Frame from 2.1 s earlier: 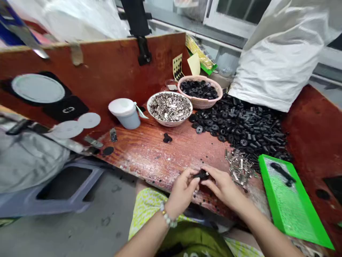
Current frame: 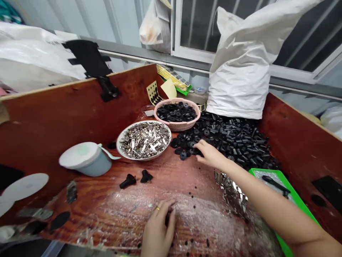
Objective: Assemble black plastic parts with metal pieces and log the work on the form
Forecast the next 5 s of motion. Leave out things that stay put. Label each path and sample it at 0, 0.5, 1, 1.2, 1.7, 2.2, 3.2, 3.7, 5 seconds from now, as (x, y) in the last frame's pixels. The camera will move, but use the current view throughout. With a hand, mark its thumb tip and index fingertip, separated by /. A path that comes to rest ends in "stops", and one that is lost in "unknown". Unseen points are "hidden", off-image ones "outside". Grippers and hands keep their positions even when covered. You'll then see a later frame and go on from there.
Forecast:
short black plastic tube: hidden hidden (203, 212) (193, 210) (190, 211) (190, 211) (191, 207) (193, 210) (197, 216)
left hand: (174, 211)/(177, 202) (175, 211)/(176, 203) (201, 213)/(198, 201) (198, 216)/(197, 202) (193, 215)/(194, 201) (194, 217)/(193, 203) (195, 214)/(194, 201) (195, 216)/(196, 202) (198, 221)/(200, 213)
right hand: (200, 148)/(196, 142) (220, 152)/(217, 149) (211, 211)/(207, 207) (228, 175)/(221, 172) (226, 187)/(218, 182) (236, 168)/(231, 159) (236, 149)/(238, 146) (218, 177)/(216, 161) (212, 214)/(206, 215)

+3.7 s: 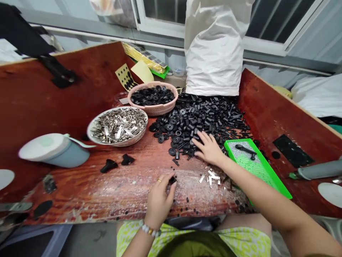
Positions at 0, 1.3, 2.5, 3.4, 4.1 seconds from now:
short black plastic tube: (172, 181) (176, 184) (169, 193) (175, 195) (175, 194)
left hand: (173, 184)/(175, 174) (177, 189)/(178, 182) (167, 198)/(168, 190) (175, 199)/(177, 193) (174, 199)/(177, 192)
right hand: (195, 152)/(193, 138) (186, 180)/(181, 181) (183, 190)/(178, 188) (181, 196)/(179, 195) (180, 195)/(177, 196)

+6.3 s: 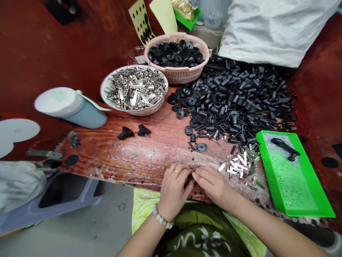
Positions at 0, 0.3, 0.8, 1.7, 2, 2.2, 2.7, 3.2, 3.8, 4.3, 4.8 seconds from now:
right hand: (198, 184)/(190, 178) (198, 182)/(192, 177) (209, 178)/(204, 173) (199, 181)/(192, 179) (199, 178)/(193, 177) (200, 180)/(192, 177) (200, 185)/(190, 178) (206, 182)/(195, 172) (201, 182)/(195, 179) (199, 184)/(194, 182) (201, 180)/(198, 177)

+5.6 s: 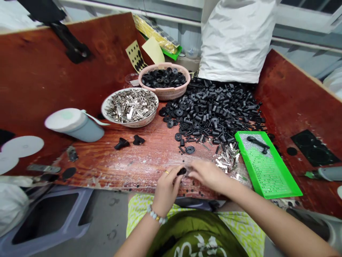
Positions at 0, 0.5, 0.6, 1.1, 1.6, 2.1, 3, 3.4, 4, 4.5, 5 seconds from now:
short black plastic tube: (182, 171) (172, 166) stops
round black plastic cap: (190, 150) (190, 150) (190, 150) (194, 158) (200, 169) stops
flat silver metal strip: hidden (204, 148) (204, 149) (224, 166) (216, 165) (218, 172) (208, 173) (210, 173) (206, 172) hidden hidden
left hand: (180, 175)/(184, 166) (172, 169)/(172, 164) (172, 172)/(170, 161) (199, 147)/(203, 148) (201, 167)/(202, 164) (202, 177)/(199, 163) (202, 179)/(199, 168) (201, 179)/(199, 167) (200, 178)/(199, 167) (201, 177)/(199, 166) (203, 176)/(201, 166)
right hand: (193, 169)/(193, 167) (210, 151)/(208, 152) (210, 153)/(208, 153) (220, 161)/(215, 157) (225, 169)/(222, 165) (225, 173)/(222, 169) (214, 181)/(208, 173) (214, 176)/(208, 172) (210, 175)/(205, 173) (209, 173)/(204, 171) (211, 174)/(204, 170)

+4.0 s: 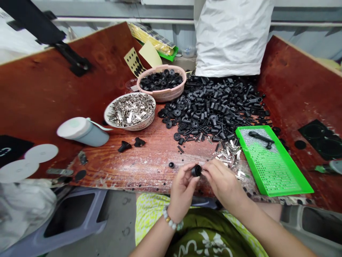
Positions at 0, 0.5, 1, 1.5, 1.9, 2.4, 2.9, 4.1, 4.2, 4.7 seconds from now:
right hand: (206, 173)/(201, 172) (205, 171)/(200, 170) (207, 172)/(200, 169) (205, 169)/(201, 167) (205, 169)/(201, 169) (206, 170)/(204, 171) (207, 172)/(204, 172) (211, 172)/(206, 173) (213, 171)/(207, 172) (208, 171)/(205, 171)

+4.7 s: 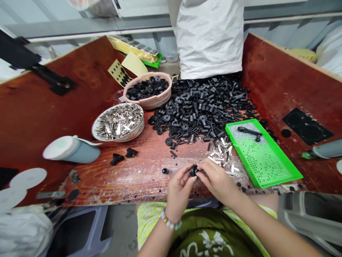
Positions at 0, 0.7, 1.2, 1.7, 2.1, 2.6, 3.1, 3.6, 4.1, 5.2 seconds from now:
short black plastic tube: (165, 171) (165, 171) (165, 171) (165, 171) (167, 173) (172, 173) (175, 175) (170, 173) (175, 174) (165, 174)
round black plastic cap: (193, 171) (195, 173) (196, 173) (198, 169) (180, 172) (184, 168) (190, 165) (194, 161) (197, 161) (192, 168)
flat silver metal strip: hidden hidden hidden (192, 170) (174, 174) (179, 170) (185, 167) hidden hidden (186, 170)
left hand: (196, 177)/(193, 165) (197, 179)/(195, 167) (198, 179)/(196, 167) (167, 180)/(162, 171) (169, 175)/(169, 170) (173, 177)/(175, 168) (175, 178)/(178, 168) (172, 177)/(175, 169) (177, 179)/(178, 171) (167, 177)/(163, 168)
right hand: (200, 172)/(197, 173) (203, 175)/(199, 177) (203, 174)/(200, 177) (204, 171)/(202, 173) (188, 171)/(185, 174) (189, 167)/(188, 169) (192, 166)/(194, 165) (194, 160)/(197, 163) (195, 161)/(198, 164) (197, 169)/(195, 170)

